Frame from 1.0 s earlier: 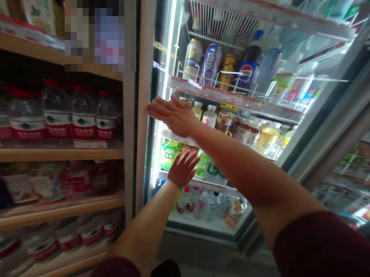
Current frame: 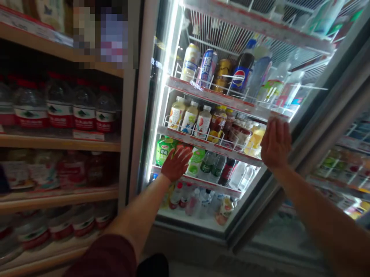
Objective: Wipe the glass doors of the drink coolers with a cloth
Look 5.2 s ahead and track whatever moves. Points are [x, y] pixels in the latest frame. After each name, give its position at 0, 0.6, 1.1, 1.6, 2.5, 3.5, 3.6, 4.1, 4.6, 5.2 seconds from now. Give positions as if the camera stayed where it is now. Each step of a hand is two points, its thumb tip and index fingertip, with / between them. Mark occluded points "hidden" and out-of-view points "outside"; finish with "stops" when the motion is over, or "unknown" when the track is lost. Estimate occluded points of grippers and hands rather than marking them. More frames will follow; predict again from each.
small brownish cloth: [279, 135] [249, 129] [180, 105] [168, 104] [196, 124] [158, 156] [153, 152] [150, 156] [177, 163] [174, 159]
left hand: [187, 164]/[193, 154] [188, 165]/[193, 155] [188, 166]/[193, 156] [187, 166]/[193, 156] [188, 164]/[193, 154] [163, 157]/[159, 147] [156, 154]/[151, 143] [160, 162]/[155, 150] [180, 172]/[187, 163] [176, 169]/[182, 160]
right hand: [265, 137]/[271, 123] [232, 132]/[237, 116] [172, 116]/[159, 99] [164, 118]/[145, 105] [190, 131]/[178, 119] [207, 166]/[208, 155] stops

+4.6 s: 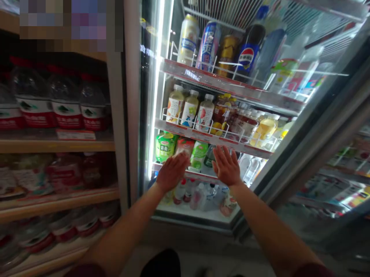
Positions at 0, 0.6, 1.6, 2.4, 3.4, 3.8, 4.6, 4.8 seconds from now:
small brownish cloth: [179, 160] [176, 155] [150, 145] [179, 168] [192, 144] [188, 130] [165, 75] [166, 102]
left hand: [183, 169]/[190, 160] [179, 166]/[184, 156] [158, 149]/[151, 134] [183, 170]/[192, 163] [192, 146]/[202, 137] [191, 139]/[197, 127] [176, 82]/[170, 59] [174, 106]/[172, 88]
right hand: [213, 161]/[213, 149] [214, 162]/[213, 149] [214, 162]/[211, 151] [212, 168]/[207, 158] stops

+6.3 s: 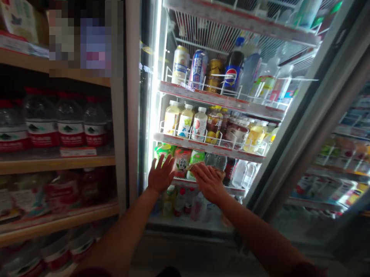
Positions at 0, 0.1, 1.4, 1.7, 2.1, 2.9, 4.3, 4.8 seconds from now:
small brownish cloth: [209, 173] [204, 158] [275, 159] [231, 159] [207, 152] [160, 134] [255, 169] [264, 173]
right hand: [201, 177]/[193, 166] [197, 167]/[190, 155] [263, 158]/[279, 148] [219, 161]/[219, 148] [200, 154]/[194, 141] [159, 141]/[140, 135] [245, 172]/[252, 161] [255, 173]/[270, 165]

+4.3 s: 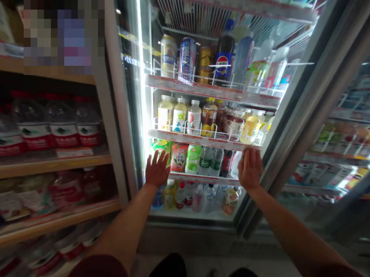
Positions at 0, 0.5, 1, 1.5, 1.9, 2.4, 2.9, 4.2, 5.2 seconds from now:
small brownish cloth: [250, 160] [259, 163] [245, 162] [204, 156] [177, 130] [157, 132] [192, 169] [215, 175] [257, 161]
right hand: [240, 163]/[247, 152] [250, 164]/[264, 155] [235, 164]/[245, 154] [197, 159]/[197, 146] [170, 139]/[160, 124] [158, 137]/[141, 132] [191, 175]/[177, 170] [209, 180]/[202, 172] [247, 165]/[262, 155]

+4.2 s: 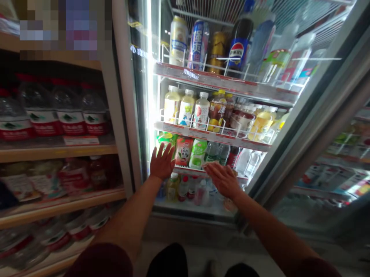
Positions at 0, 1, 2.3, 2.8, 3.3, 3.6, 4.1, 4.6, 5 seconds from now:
small brownish cloth: [220, 171] [266, 160] [263, 89] [188, 92] [164, 94] [184, 92] [225, 132] [240, 170] [245, 182]
right hand: [214, 176]/[207, 168] [255, 163]/[272, 154] [250, 95]/[264, 75] [182, 106]/[167, 84] [163, 110]/[142, 95] [181, 111]/[163, 94] [216, 141]/[210, 129] [239, 171]/[229, 165] [240, 184]/[237, 175]

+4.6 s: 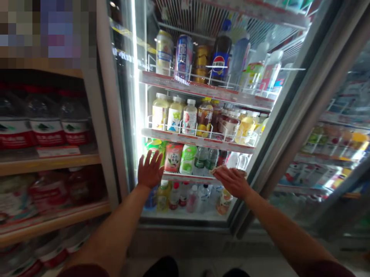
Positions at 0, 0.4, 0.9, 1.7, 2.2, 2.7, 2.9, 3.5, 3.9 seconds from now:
small brownish cloth: [229, 174] [234, 185] [201, 188] [148, 111] [183, 127] [185, 165] [187, 168] [148, 165] [147, 187]
left hand: [163, 166]/[162, 154] [163, 166]/[162, 154] [163, 166]/[163, 154] [163, 166]/[164, 154] [164, 166]/[164, 155] [183, 187]/[179, 169] [194, 179]/[186, 164] [159, 169]/[152, 157] [158, 188]/[154, 178]
right hand: [228, 175]/[219, 169] [230, 187]/[226, 179] [203, 190]/[190, 185] [150, 115]/[127, 106] [179, 138]/[167, 124] [182, 175]/[175, 161] [202, 167]/[199, 154] [212, 168]/[213, 157] [213, 168]/[213, 157]

